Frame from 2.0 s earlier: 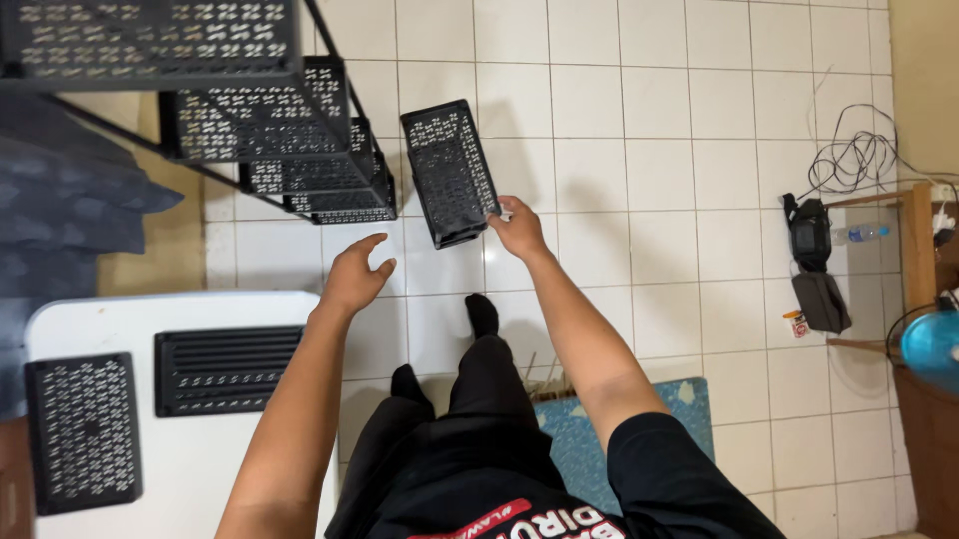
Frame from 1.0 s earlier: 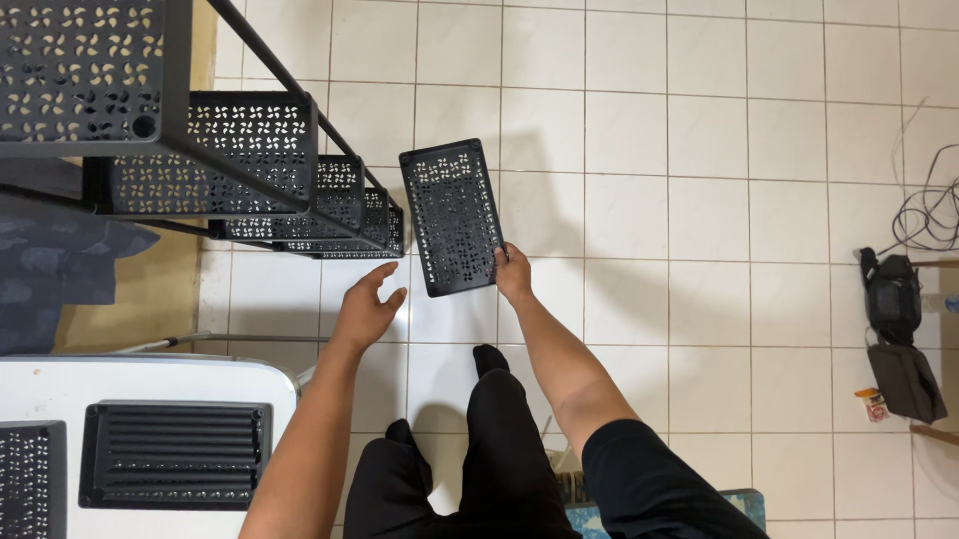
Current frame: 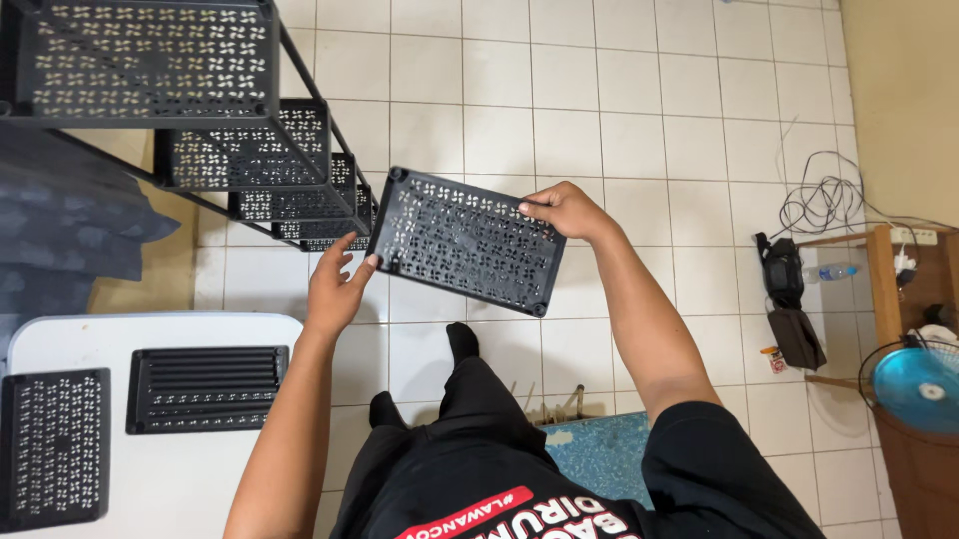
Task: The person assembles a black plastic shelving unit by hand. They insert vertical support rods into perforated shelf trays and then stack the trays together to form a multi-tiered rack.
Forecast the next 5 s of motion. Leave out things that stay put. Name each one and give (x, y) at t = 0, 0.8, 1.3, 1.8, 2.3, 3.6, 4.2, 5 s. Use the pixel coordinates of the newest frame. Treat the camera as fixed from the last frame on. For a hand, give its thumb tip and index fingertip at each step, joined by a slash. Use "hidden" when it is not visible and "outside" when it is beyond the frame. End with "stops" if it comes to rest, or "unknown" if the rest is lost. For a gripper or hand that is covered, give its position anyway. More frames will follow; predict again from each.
black three-tier plastic rack: (469, 243) (341, 248) (289, 282) (248, 336) (232, 392) outside outside outside
left hand: (374, 259)/(352, 234) (230, 300)/(237, 281) (162, 385)/(167, 367) (121, 492)/(126, 466) outside outside outside outside
right hand: (520, 209)/(516, 209) (412, 127)/(389, 151) (389, 197)/(383, 169) (368, 220)/(346, 206) (311, 246)/(294, 240) outside outside outside

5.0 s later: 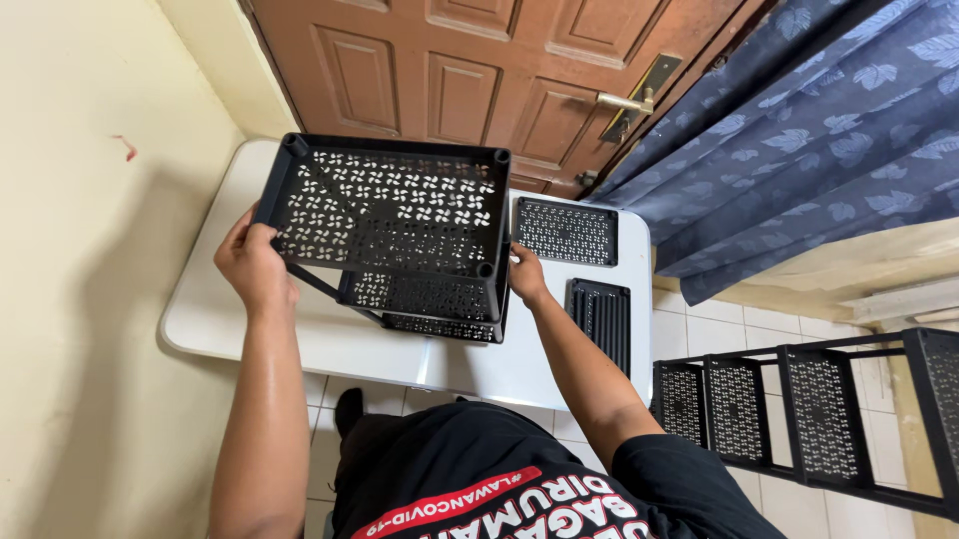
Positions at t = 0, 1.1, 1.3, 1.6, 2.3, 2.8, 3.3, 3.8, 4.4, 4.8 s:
black three-tier plastic rack: (397, 232) (342, 200) (349, 198) (346, 200) (352, 196) (353, 185) (347, 186) (334, 180) (337, 176) (338, 173)
left hand: (269, 229)/(266, 198) (252, 209)/(235, 151) (272, 215)/(248, 154) (275, 221)/(251, 149) (296, 214)/(290, 199) (278, 205)/(282, 215) (253, 208)/(191, 182) (396, 230)/(419, 187) (380, 200)/(421, 188) (380, 202)/(418, 189)
right hand: (498, 253)/(495, 248) (482, 192)/(489, 168) (445, 204)/(459, 170) (459, 211)/(463, 171) (464, 199)/(466, 174) (480, 176)/(466, 158) (477, 199)/(437, 229) (459, 216)/(433, 221) (421, 228)/(418, 242) (425, 225)/(417, 244)

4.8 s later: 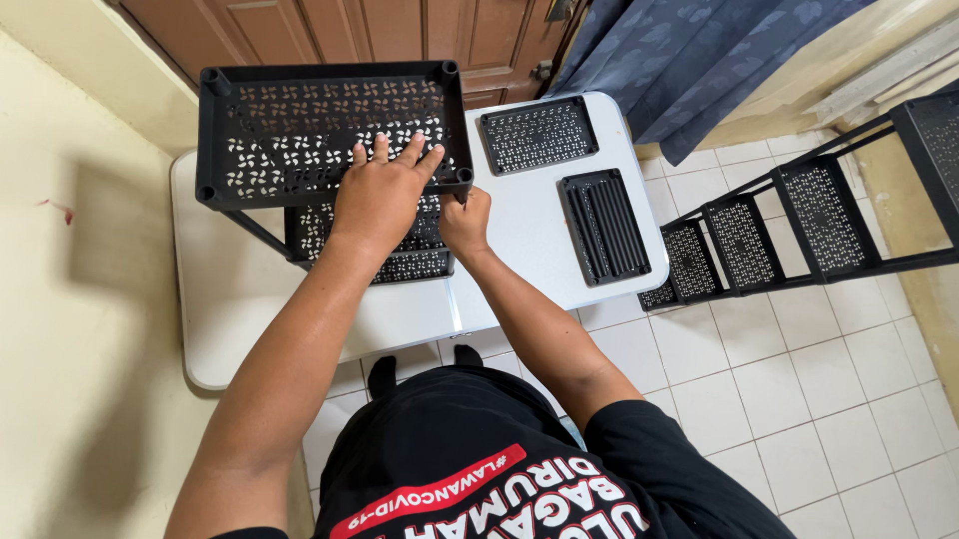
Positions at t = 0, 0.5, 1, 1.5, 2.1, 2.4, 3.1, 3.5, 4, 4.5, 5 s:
black three-tier plastic rack: (342, 159) (343, 158) (337, 160) (342, 156) (343, 154) (344, 157) (341, 160) (327, 157) (352, 165) (360, 166) (366, 169)
left hand: (404, 174)/(436, 147) (409, 202)/(440, 160) (372, 189)/(429, 154) (386, 201)/(429, 156) (435, 196)/(415, 189) (435, 199)/(431, 169) (369, 209)/(415, 175) (351, 196)/(400, 166) (335, 179)/(358, 155) (385, 195)/(371, 179) (395, 217)/(358, 200)
right hand: (442, 182)/(441, 205) (431, 198)/(442, 204) (441, 189)/(440, 209) (444, 204)/(452, 212) (440, 195)/(442, 207) (448, 191)/(440, 204) (443, 226)/(450, 222) (418, 211)/(429, 222) (409, 212)/(453, 226) (422, 217)/(459, 235) (427, 234)/(461, 240)

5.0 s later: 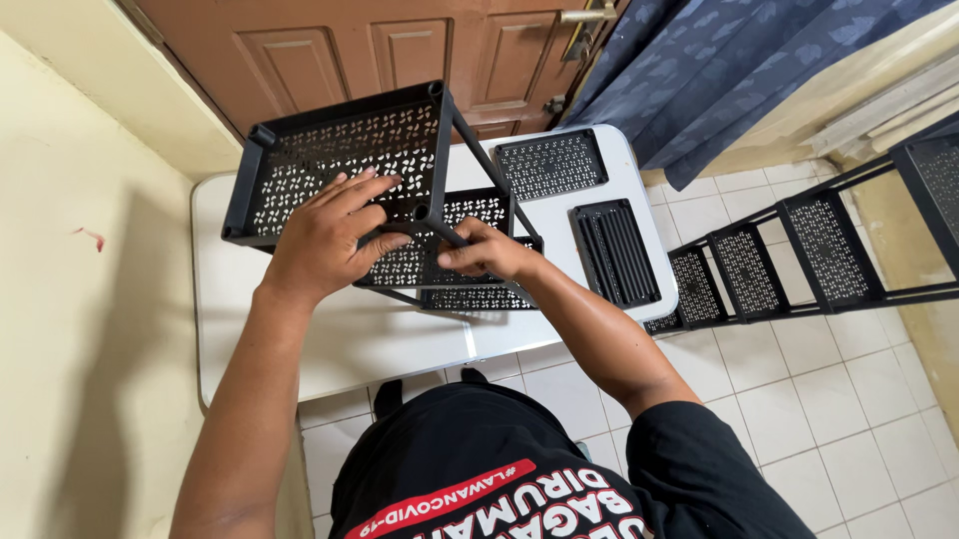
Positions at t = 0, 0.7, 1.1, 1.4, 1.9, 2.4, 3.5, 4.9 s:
left hand: (411, 245)/(375, 229) (409, 235)/(373, 228) (401, 243)/(364, 235) (361, 227)/(356, 218) (361, 225)/(356, 217) (362, 230)/(349, 224) (377, 239)/(379, 237) (376, 224)/(375, 226)
right hand: (439, 260)/(472, 266) (428, 237)/(450, 257) (424, 251)/(452, 261) (424, 230)/(445, 252) (413, 235)/(445, 247) (430, 254)/(460, 258) (446, 270)/(474, 270) (436, 248)/(449, 264)

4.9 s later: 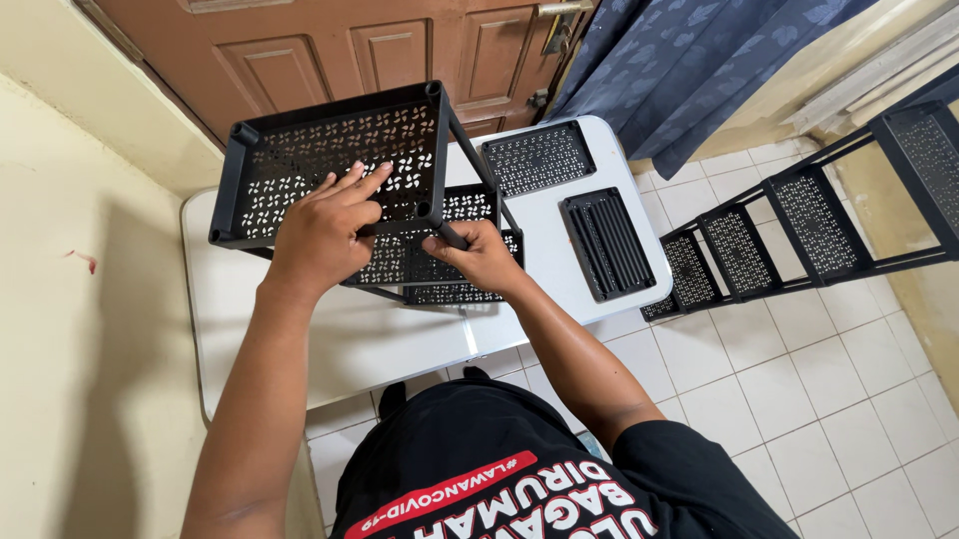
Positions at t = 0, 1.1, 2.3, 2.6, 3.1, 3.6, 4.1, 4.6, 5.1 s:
left hand: (365, 224)/(363, 226) (343, 235)/(332, 247) (313, 248)/(317, 223) (367, 247)/(338, 227) (337, 232)/(330, 224) (306, 235)/(305, 223) (340, 244)/(350, 206) (326, 243)/(370, 188) (325, 238)/(369, 184)
right hand: (427, 246)/(441, 261) (444, 162)/(459, 118) (447, 176)/(462, 209) (433, 181)/(446, 212) (426, 203)/(429, 219) (409, 240)/(447, 257) (405, 267)/(444, 270) (400, 273)/(441, 279) (408, 244)/(414, 271)

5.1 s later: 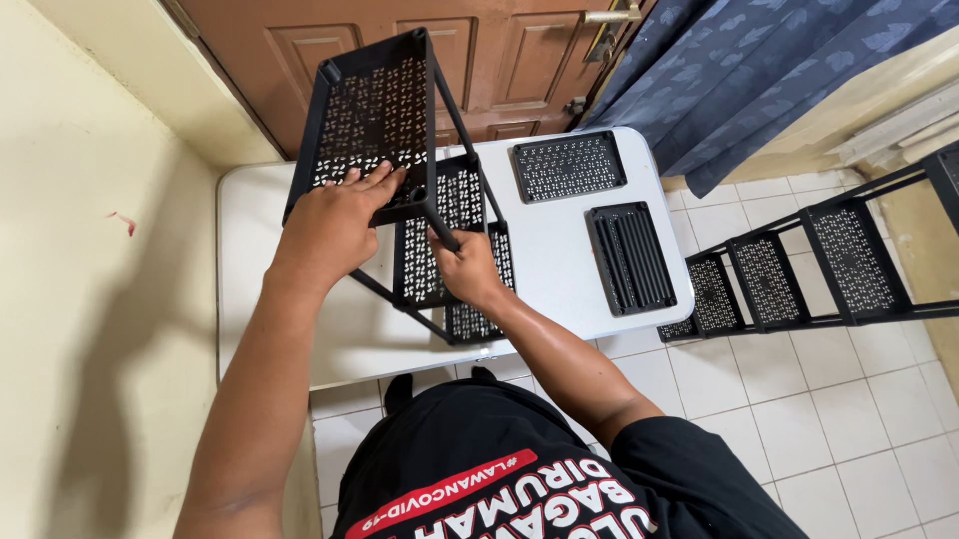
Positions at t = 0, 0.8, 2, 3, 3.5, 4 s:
left hand: (352, 223)/(400, 174) (366, 234)/(405, 191) (372, 240)/(411, 194) (367, 244)/(405, 189) (374, 258)/(417, 202) (366, 243)/(409, 185)
right hand: (431, 237)/(434, 264) (416, 265)/(450, 277) (419, 271)/(451, 279) (418, 274)/(445, 276) (411, 274)/(432, 284) (418, 250)/(422, 264)

